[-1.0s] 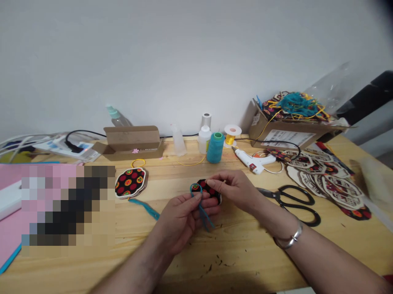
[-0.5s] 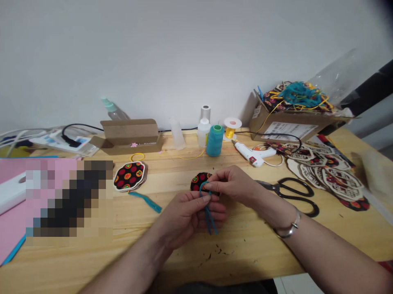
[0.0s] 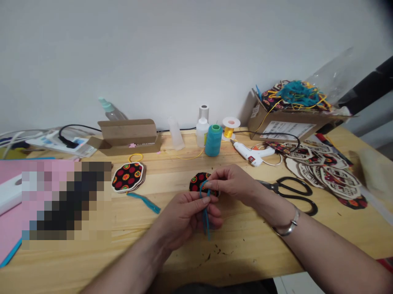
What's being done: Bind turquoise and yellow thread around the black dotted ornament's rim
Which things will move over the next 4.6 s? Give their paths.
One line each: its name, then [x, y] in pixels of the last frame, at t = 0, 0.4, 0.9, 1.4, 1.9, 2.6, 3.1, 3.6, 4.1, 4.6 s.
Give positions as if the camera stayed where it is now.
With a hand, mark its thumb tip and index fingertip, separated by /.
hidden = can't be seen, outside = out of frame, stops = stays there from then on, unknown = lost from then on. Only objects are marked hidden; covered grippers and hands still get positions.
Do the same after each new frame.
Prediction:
turquoise thread bundle: [205, 209] [204, 189] [204, 183] [214, 224] [204, 190] [200, 187] [189, 181] [191, 177] [198, 185] [199, 185]
turquoise thread spool: [213, 140] [213, 140] [213, 140] [213, 140] [213, 140] [213, 140] [213, 140] [210, 140] [194, 136] [185, 140]
left hand: [212, 198]/[217, 200] [210, 194]/[214, 195] [206, 190]/[208, 191] [190, 189]/[195, 187] [204, 190]/[208, 199] [203, 188]/[205, 198] [193, 181]/[194, 189] [192, 178]/[194, 186] [197, 185]/[200, 197] [198, 186]/[200, 198]
right hand: [205, 185]/[207, 189] [209, 179]/[207, 184] [213, 175]/[210, 183] [212, 205]/[212, 209] [211, 186]/[209, 192] [205, 181]/[204, 188] [274, 193]/[264, 185] [206, 142]/[215, 126] [194, 135]/[196, 130] [180, 140]/[184, 132]

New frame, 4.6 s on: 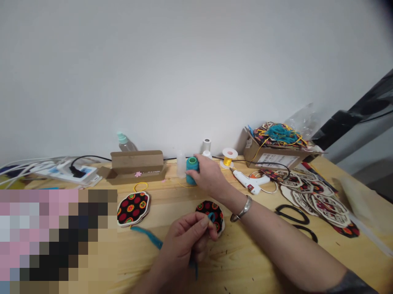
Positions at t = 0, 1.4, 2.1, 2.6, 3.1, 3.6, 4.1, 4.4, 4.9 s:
turquoise thread bundle: [210, 217] [208, 211] [203, 241] [201, 244] [202, 253] stops
yellow cord: hidden [212, 188] [209, 204] [212, 210] [218, 212] [221, 220] [218, 213] [216, 209] [214, 208]
left hand: [210, 218]/[212, 231] [210, 213]/[212, 223] [213, 205]/[213, 210] [213, 205]/[213, 212] [220, 216]/[222, 227] [222, 222]/[225, 233] [218, 212]/[220, 223] [215, 210]/[218, 220] [217, 211]/[217, 219]
right hand: [189, 171]/[193, 164] [220, 194]/[221, 198] [218, 209]/[216, 216] [221, 212]/[215, 210] [224, 207]/[216, 207] [224, 214]/[217, 217] [225, 208]/[221, 212] stops

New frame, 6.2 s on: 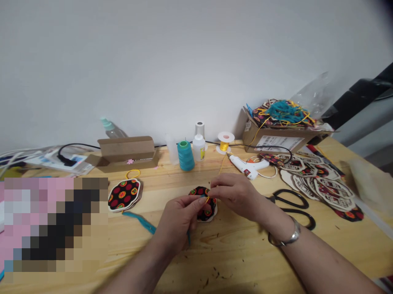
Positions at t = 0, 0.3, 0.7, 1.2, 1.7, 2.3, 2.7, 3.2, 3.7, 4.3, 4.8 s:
turquoise thread bundle: [189, 237] [203, 199] [204, 199] [200, 199] [198, 198] [185, 235] stops
yellow cord: [208, 198] [208, 199] [208, 196] [205, 194] [204, 192] [201, 190] [202, 193] stops
black scissors: [279, 202] [279, 202] [279, 202] [277, 204] [276, 207] [242, 213] [228, 206] [226, 206] [227, 206] [227, 206] [261, 202]
left hand: [208, 196]/[210, 203] [210, 202]/[212, 200] [208, 202]/[211, 204] [205, 197]/[205, 207] [204, 196]/[203, 208] [201, 193]/[199, 209] [202, 195]/[204, 205] [203, 196]/[204, 208] [203, 195]/[201, 211] stops
right hand: [215, 193]/[210, 197] [213, 195]/[210, 198] [213, 195]/[208, 196] [289, 210]/[279, 200] [291, 214]/[280, 208] [234, 213]/[240, 227] [219, 204]/[230, 224] [219, 206]/[233, 221] [219, 208]/[233, 222] [220, 209]/[236, 220] [257, 212]/[269, 212]

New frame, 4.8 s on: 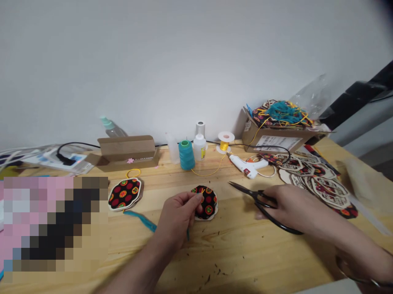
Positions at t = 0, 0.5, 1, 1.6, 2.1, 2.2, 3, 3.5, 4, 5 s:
turquoise thread bundle: [188, 233] [189, 235] [188, 236] [189, 237] [193, 206] [193, 204] [193, 203] [194, 200] [194, 201] [197, 199]
black scissors: [261, 200] [268, 199] [276, 198] stops
left hand: [205, 194]/[202, 207] [207, 195]/[205, 208] [207, 196]/[206, 210] [209, 198]/[208, 211] [196, 189]/[202, 200] [195, 189]/[200, 200] [193, 189]/[197, 185] [196, 189]/[202, 189] [196, 190]/[204, 195] [199, 191]/[203, 208]
right hand: [257, 210]/[269, 211] [248, 188]/[244, 189] [208, 198]/[200, 198] [212, 194]/[209, 200] [216, 193]/[212, 199] [214, 195]/[212, 202] [207, 200]/[208, 210] [204, 191]/[210, 204] [201, 195]/[210, 208] [200, 193]/[205, 206]

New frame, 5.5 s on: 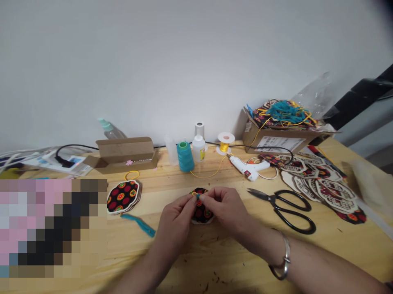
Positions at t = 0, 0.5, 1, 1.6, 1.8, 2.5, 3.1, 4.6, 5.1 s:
turquoise thread bundle: [198, 201] [199, 201] hidden hidden hidden [184, 240] hidden hidden hidden
yellow cord: [195, 194] [198, 196] [201, 200] [203, 197] [202, 198] [200, 194] [199, 194] [201, 198] [203, 200]
left hand: [199, 198]/[205, 203] [200, 200]/[209, 195] [204, 204]/[214, 198] [203, 200]/[209, 194] [204, 201]/[210, 199] [202, 197]/[205, 196] [200, 198]/[205, 194] [203, 202]/[208, 196] [204, 204]/[209, 203]
right hand: [201, 197]/[202, 205] [205, 197]/[202, 200] [205, 197]/[205, 202] [207, 194]/[205, 200] [208, 194]/[206, 200] [207, 189]/[202, 194] [202, 194]/[202, 195] [204, 198]/[204, 199] [203, 199]/[207, 199]

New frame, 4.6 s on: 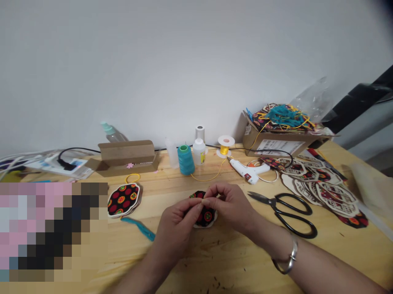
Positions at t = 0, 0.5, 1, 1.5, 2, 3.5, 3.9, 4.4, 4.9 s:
left hand: [204, 205]/[209, 199] [204, 208]/[209, 206] [203, 205]/[207, 202] [204, 205]/[209, 203] [206, 207]/[211, 208] [205, 203]/[210, 198] [204, 204]/[209, 204] stops
right hand: [204, 201]/[205, 202] [204, 202]/[208, 203] [203, 196]/[205, 201] [204, 202]/[203, 201] [208, 203]/[207, 209] [211, 195]/[210, 201] [212, 191]/[210, 196] [204, 200]/[203, 202] [207, 196]/[209, 200]

